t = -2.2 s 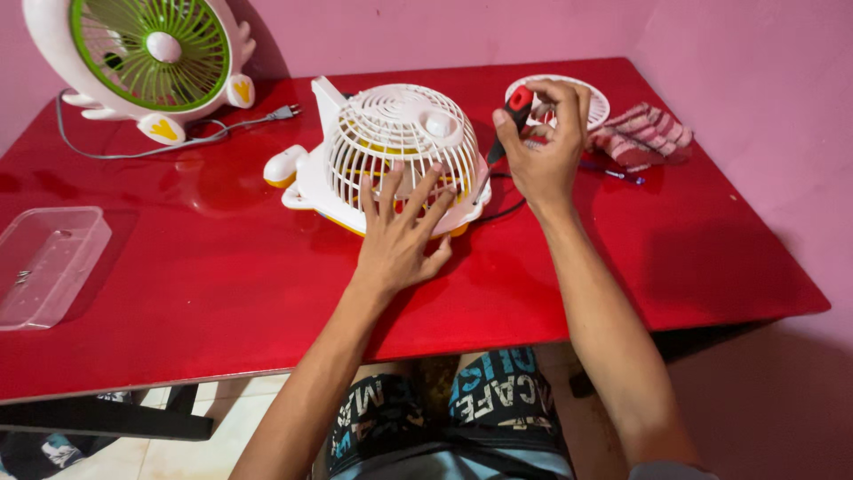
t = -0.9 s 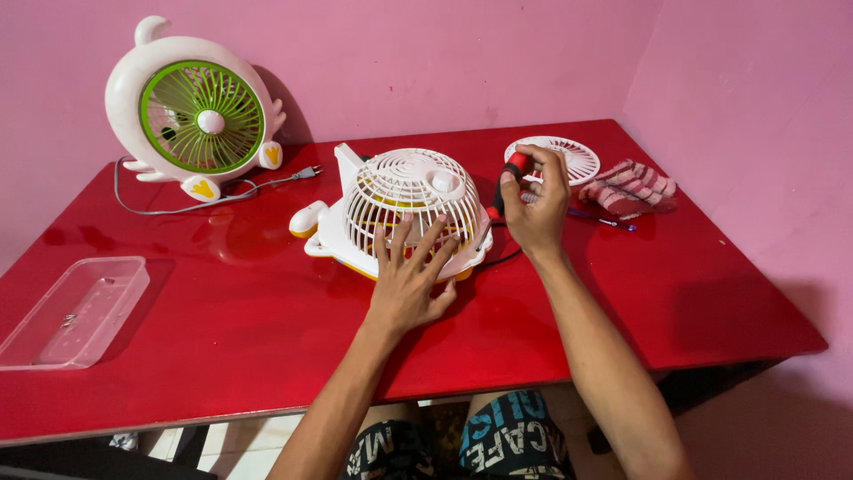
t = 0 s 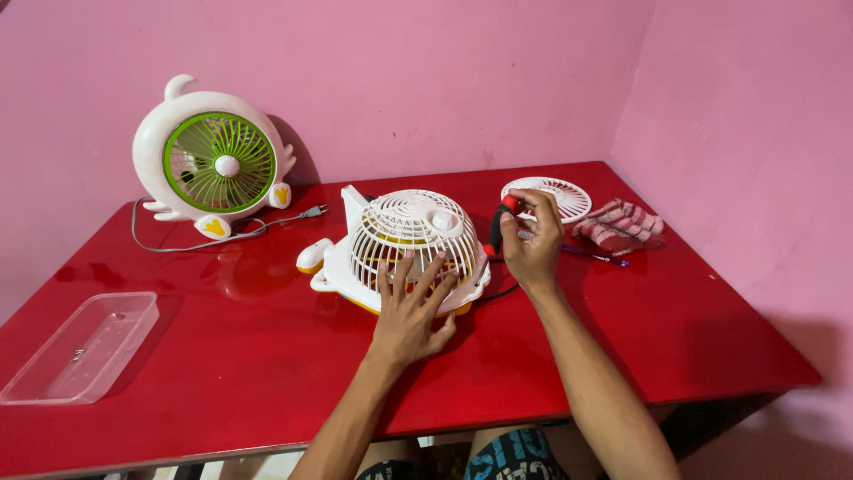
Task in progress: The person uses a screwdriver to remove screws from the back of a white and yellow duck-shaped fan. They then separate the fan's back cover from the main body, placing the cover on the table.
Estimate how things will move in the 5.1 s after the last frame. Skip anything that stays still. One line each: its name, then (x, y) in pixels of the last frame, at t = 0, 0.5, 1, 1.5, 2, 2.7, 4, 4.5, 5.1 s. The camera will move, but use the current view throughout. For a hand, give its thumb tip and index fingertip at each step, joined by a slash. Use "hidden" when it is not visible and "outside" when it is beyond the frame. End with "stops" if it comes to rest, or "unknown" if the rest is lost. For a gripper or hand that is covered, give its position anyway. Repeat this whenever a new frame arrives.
red and black screwdriver: (496, 233) (497, 233) (500, 236) (499, 232) (498, 234) (498, 227) (498, 230) (503, 229) (573, 204)
right hand: (505, 212)/(512, 193) (502, 212)/(510, 191) (499, 210)/(517, 196) (497, 210)/(517, 195) (493, 215)/(513, 193) (504, 212)/(512, 187) (496, 213)/(511, 190) (502, 208)/(522, 182) (557, 194)/(572, 175)

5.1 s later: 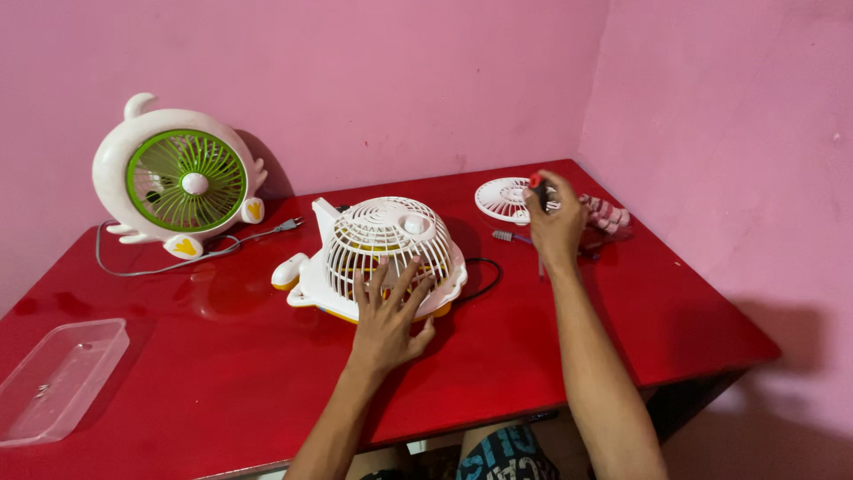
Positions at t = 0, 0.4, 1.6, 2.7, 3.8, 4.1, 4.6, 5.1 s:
red and black screwdriver: (540, 204) (504, 239) (505, 250) (518, 248) stops
white fan body with domed grille: (384, 255) (387, 256) (389, 257) (378, 231) (272, 161) (250, 156) (226, 155) (211, 171)
yellow fan cover: (337, 316) (337, 316) (343, 317) (349, 291) (324, 201) (309, 197) (292, 194) (281, 191)
black power cord: (498, 277) (498, 277) (498, 277) (498, 277) (389, 288) (371, 281) (354, 267) (370, 242)
left hand: (429, 323)/(430, 280) (430, 324)/(431, 281) (415, 316)/(439, 283) (434, 276)/(432, 244) (302, 179)/(278, 158) (272, 169)/(251, 150) (278, 202)/(215, 154) (262, 226)/(206, 182)
right hand: (525, 195)/(539, 175) (492, 248)/(488, 227) (493, 255)/(497, 231) (484, 223)/(485, 210) (446, 284)/(445, 258) (444, 293)/(437, 274) (435, 289)/(430, 278) (442, 247)/(437, 240)

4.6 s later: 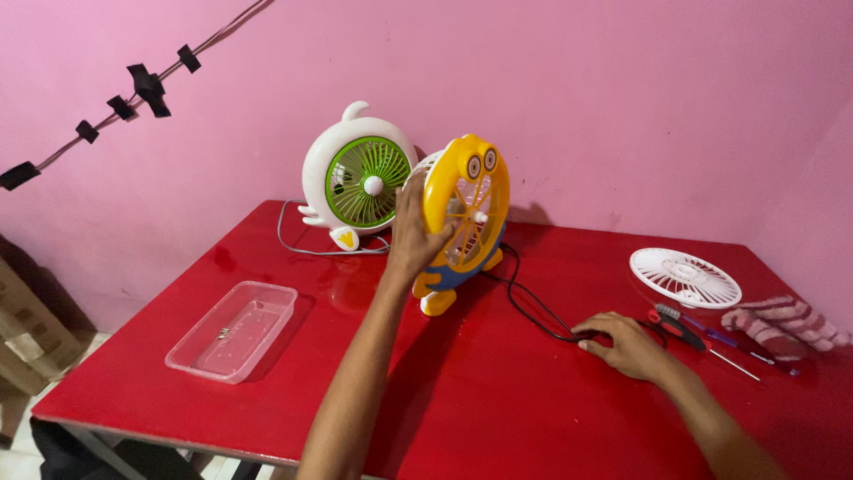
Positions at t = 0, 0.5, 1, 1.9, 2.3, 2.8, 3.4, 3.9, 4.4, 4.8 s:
white fan body with domed grille: (425, 173) (413, 186) (399, 186) (414, 200) (417, 205) (426, 213) (443, 222) (446, 220) (462, 226) (462, 226)
yellow fan cover: (469, 219) (461, 215) (447, 214) (453, 226) (459, 231) (470, 233) (536, 224) (596, 235) (635, 277) (630, 288)
black power cord: (533, 309) (530, 282) (520, 269) (569, 298) stops
left hand: (456, 224)/(420, 171) (438, 243)/(406, 194) (430, 243)/(389, 199) (408, 241)/(410, 207) (418, 245)/(418, 210) (434, 257)/(405, 208) (431, 256)/(405, 210) (463, 271)/(446, 223) (535, 329)/(543, 280) (564, 371)/(575, 320)
right hand: (580, 347)/(574, 333) (587, 302)/(582, 293) (568, 279)/(561, 265) (425, 227)/(445, 212) (440, 225)/(452, 215) (454, 221)/(461, 209) (567, 179)/(551, 180) (687, 186)/(647, 190) (752, 256)/(707, 257) (745, 272)/(688, 263)

